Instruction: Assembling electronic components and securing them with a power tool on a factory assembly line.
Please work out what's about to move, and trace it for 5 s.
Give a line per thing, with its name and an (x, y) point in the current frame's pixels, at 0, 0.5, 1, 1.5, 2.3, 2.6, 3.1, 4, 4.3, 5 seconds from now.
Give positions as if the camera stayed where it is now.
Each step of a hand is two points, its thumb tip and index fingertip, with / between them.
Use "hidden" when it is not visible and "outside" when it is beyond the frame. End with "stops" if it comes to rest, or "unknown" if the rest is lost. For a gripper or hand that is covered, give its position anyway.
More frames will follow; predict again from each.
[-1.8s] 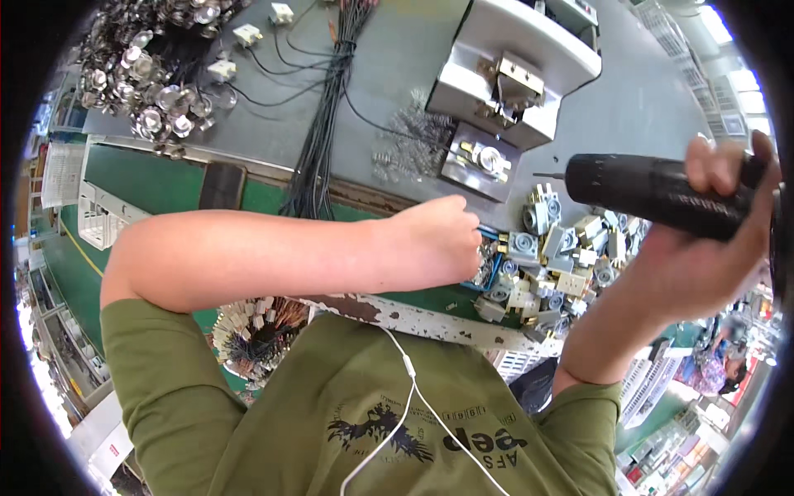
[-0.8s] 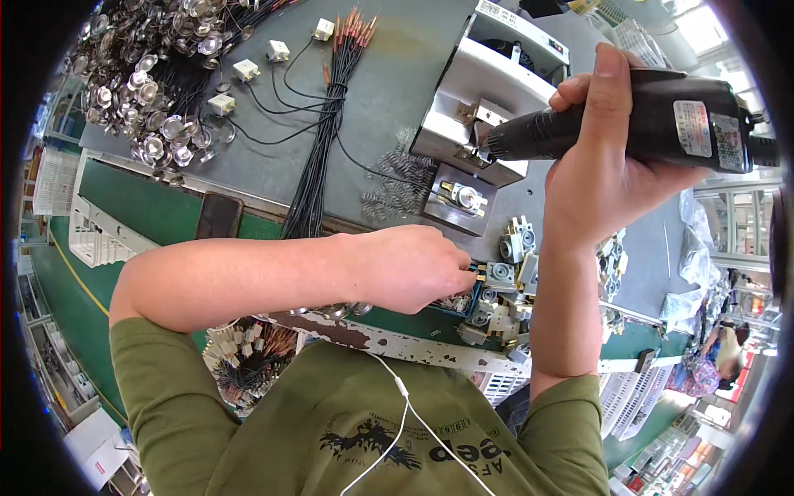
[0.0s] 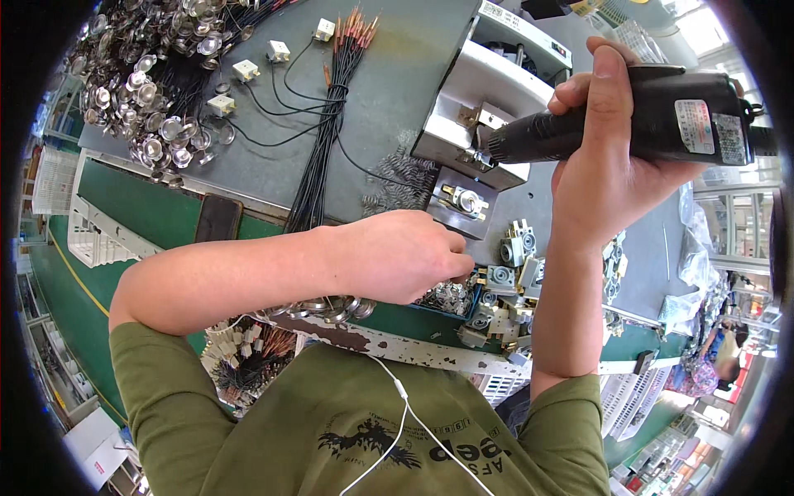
black electric screwdriver: (620, 122) (644, 164) (628, 132) (613, 118) (612, 109) (622, 156) (599, 145) (580, 120) (558, 116) (616, 113)
grey and cream thermostat body: (464, 201) (464, 201) (464, 201) (464, 201) (464, 201) (464, 201) (464, 201) (464, 201) (464, 201) (441, 215)
left hand: (430, 278)/(445, 269) (435, 204)/(443, 197) (423, 221)/(430, 213) (423, 214)/(432, 210) (432, 203)/(434, 195) (446, 211)/(443, 197) (438, 209)/(439, 199) (443, 208)/(442, 185) (444, 209)/(443, 185) (421, 225)/(446, 208)
right hand: (598, 55)/(669, 76) (701, 117)/(700, 112) (639, 74)/(677, 90) (610, 60)/(652, 72) (604, 50)/(652, 54) (611, 101)/(626, 101) (558, 109)/(579, 103) (495, 103)/(511, 98) (489, 102)/(557, 59) unknown

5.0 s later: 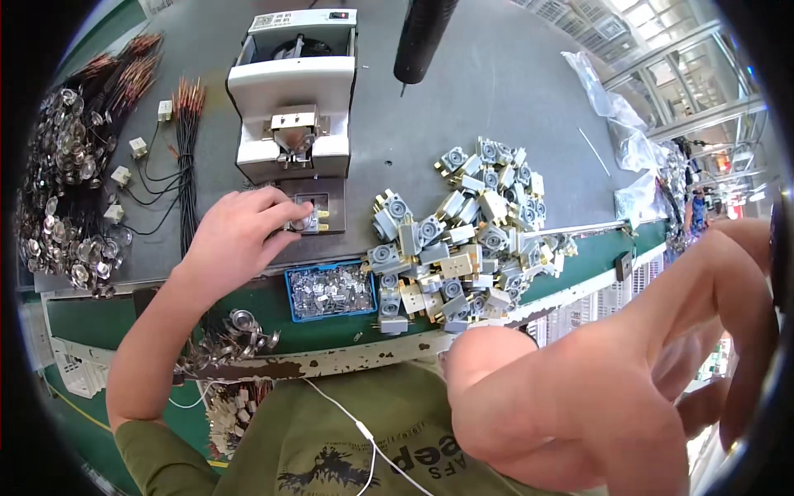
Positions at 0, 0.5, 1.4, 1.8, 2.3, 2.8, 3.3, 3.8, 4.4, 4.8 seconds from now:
grey and cream thermostat body: (308, 219) (309, 214) (308, 220) (314, 222) (112, 209) (108, 221) stops
grey and cream thermostat body: hidden hidden hidden hidden (463, 153) (451, 142) (390, 173) (357, 202) (322, 194) (322, 194)
small coil spring: hidden hidden hidden hidden hidden hidden hidden hidden (200, 191) (179, 274)
left hand: (292, 238)/(305, 212) (293, 234)/(308, 207) (293, 239)/(307, 212) (291, 230)/(307, 200) (94, 182)/(85, 158) (235, 219)/(228, 207) (222, 216)/(221, 206) (242, 222)/(243, 210) (203, 205)/(204, 188) (182, 282)/(192, 271)
right hand: (704, 431)/(763, 323) outside/(700, 451) (551, 482)/(575, 480) (633, 294)/(644, 288) (472, 161)/(452, 139) (462, 154)/(450, 124) (404, 192)/(373, 150) (354, 212)/(329, 184) (331, 203)/(323, 183) (271, 325)/(244, 298)

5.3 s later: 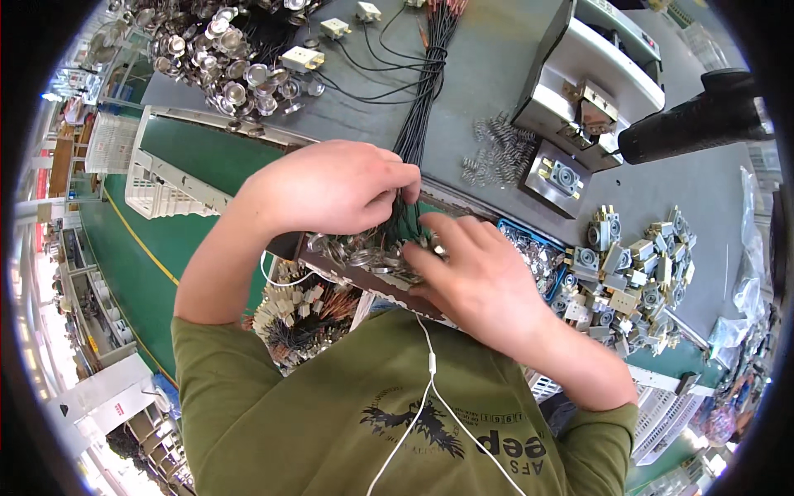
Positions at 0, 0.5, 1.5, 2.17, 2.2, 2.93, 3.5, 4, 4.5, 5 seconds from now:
black capillary wire with metal disc: hidden hidden (434, 214) (508, 192) (510, 197) (528, 213) (539, 229) (580, 220) (569, 203) (554, 204)
bundle of black capillary wires: (412, 136) (412, 136) (382, 134) (412, 113) stops
small coil spring: hidden hidden (363, 116) (474, 126) (489, 131) hidden hidden hidden hidden hidden
left hand: (385, 199)/(403, 194) (397, 142)/(409, 136) (381, 128)/(369, 128) (469, 134)/(474, 121) (482, 139)/(489, 126) (554, 180)/(555, 169) (508, 221)/(533, 209) (523, 199)/(551, 199) (537, 184)/(537, 170) (523, 206)/(516, 196)
right hand: (423, 286)/(420, 258) (499, 252)/(498, 221) (432, 99)/(432, 103) (547, 257)/(533, 224) (550, 260)/(539, 229) (545, 254)/(551, 227) (553, 255)/(551, 235) (587, 239)/(585, 200) (592, 212)/(560, 187) (575, 237)/(572, 201)

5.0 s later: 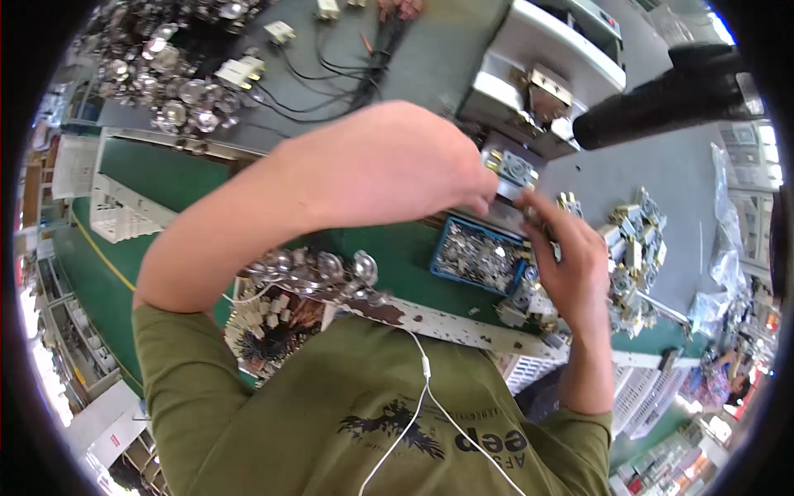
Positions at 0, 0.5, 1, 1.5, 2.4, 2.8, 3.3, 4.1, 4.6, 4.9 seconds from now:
black capillary wire with metal disc: (506, 198) (511, 201) (510, 215) (504, 216) hidden hidden hidden (491, 195) (495, 225) (524, 207)
left hand: (470, 205)/(463, 193) (447, 186)/(463, 181) (458, 202)/(475, 194) (444, 200)/(479, 195) (503, 200)/(531, 195) (483, 199)/(506, 192) (471, 202)/(491, 197) (453, 143)/(471, 134) (461, 215)/(468, 204) (478, 208)/(491, 189)
right hand: (533, 230)/(526, 193) (521, 218)/(514, 190) (636, 207)/(627, 249) (609, 238)/(616, 185) (547, 232)/(590, 159) (532, 248)/(592, 152) (520, 253)/(578, 150) (534, 237)/(585, 156) (546, 252)/(546, 212) (534, 222)/(544, 177)

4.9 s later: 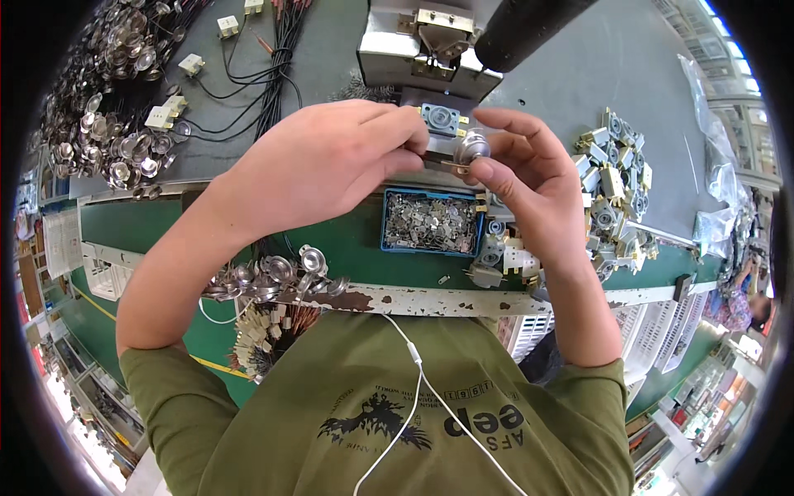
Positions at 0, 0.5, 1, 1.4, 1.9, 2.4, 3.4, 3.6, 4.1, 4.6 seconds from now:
black electric screwdriver: (527, 20) (527, 20) (527, 20) (527, 20) (527, 20) (620, 49) outside outside outside outside
black capillary wire with metal disc: (453, 157) (441, 154) (430, 181) (421, 204) (439, 119) (433, 121) (440, 123) stops
left hand: (402, 172)/(408, 149) (400, 168)/(396, 147) (404, 190)/(396, 162) (391, 221)/(429, 184) (419, 135)/(433, 108) (422, 136)/(429, 112) (423, 138)/(438, 114) (420, 135)/(440, 114) (426, 140)/(437, 116) (427, 138)/(441, 112)
right hand: (467, 171)/(470, 119) (450, 166)/(435, 136) (444, 204)/(429, 164) (491, 158)/(484, 111) unknown

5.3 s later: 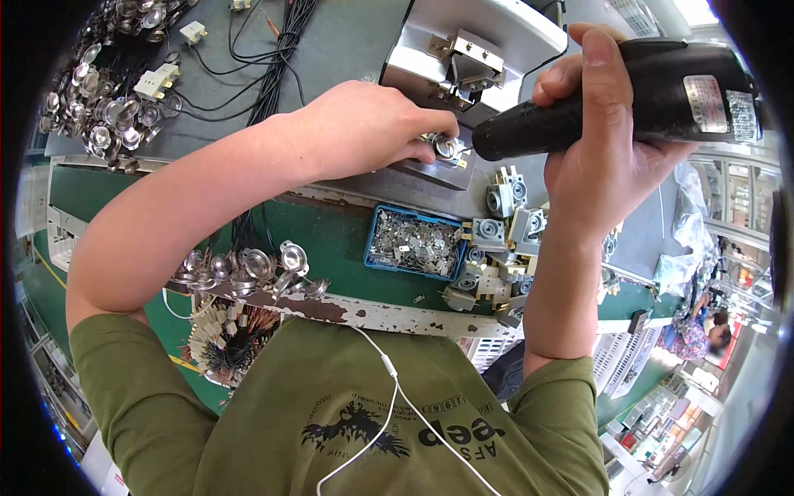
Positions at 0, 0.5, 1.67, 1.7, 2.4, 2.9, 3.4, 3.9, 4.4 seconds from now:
black electric screwdriver: (620, 102) (604, 106) (651, 111) (650, 102) (634, 75) (639, 102) (625, 119) (582, 70) (564, 59)
left hand: (427, 162)/(438, 135) (425, 157)/(440, 134) (403, 248)/(400, 242) (403, 247)/(400, 241) (418, 252)/(418, 243) (427, 165)/(433, 153) (422, 159)/(422, 146) (406, 157)/(410, 150) (420, 154)/(419, 125)
right hand: (592, 44)/(589, 32) (576, 37)/(581, 39) (736, 91)/(732, 76) (717, 62)/(722, 63) outside/(690, 24) (654, 20)/(641, 5) (601, 45)/(629, 36) (519, 11)/outside (449, 7)/outside

